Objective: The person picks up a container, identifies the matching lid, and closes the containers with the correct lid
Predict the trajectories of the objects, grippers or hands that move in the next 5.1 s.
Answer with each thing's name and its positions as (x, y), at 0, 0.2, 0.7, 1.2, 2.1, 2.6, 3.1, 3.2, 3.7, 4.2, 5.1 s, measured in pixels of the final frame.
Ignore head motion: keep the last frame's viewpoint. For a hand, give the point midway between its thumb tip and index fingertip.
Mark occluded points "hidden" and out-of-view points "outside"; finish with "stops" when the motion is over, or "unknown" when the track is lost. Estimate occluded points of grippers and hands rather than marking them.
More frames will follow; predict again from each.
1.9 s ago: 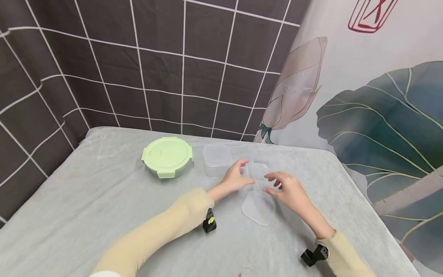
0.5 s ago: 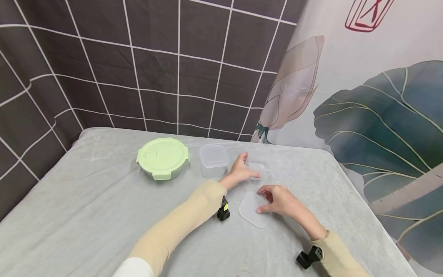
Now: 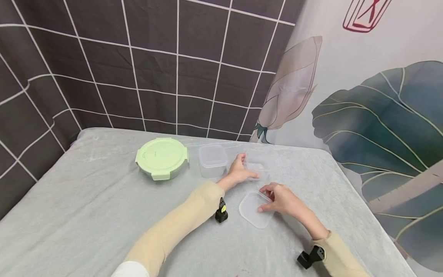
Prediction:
clear square plastic lid: (256, 209) (258, 209) (263, 202) (269, 187) (262, 154) (257, 156) stops
right hand: (263, 203) (265, 203) (271, 192) (278, 181) (280, 156) (271, 159) (266, 166) (266, 167) (260, 167) (258, 163) (253, 157)

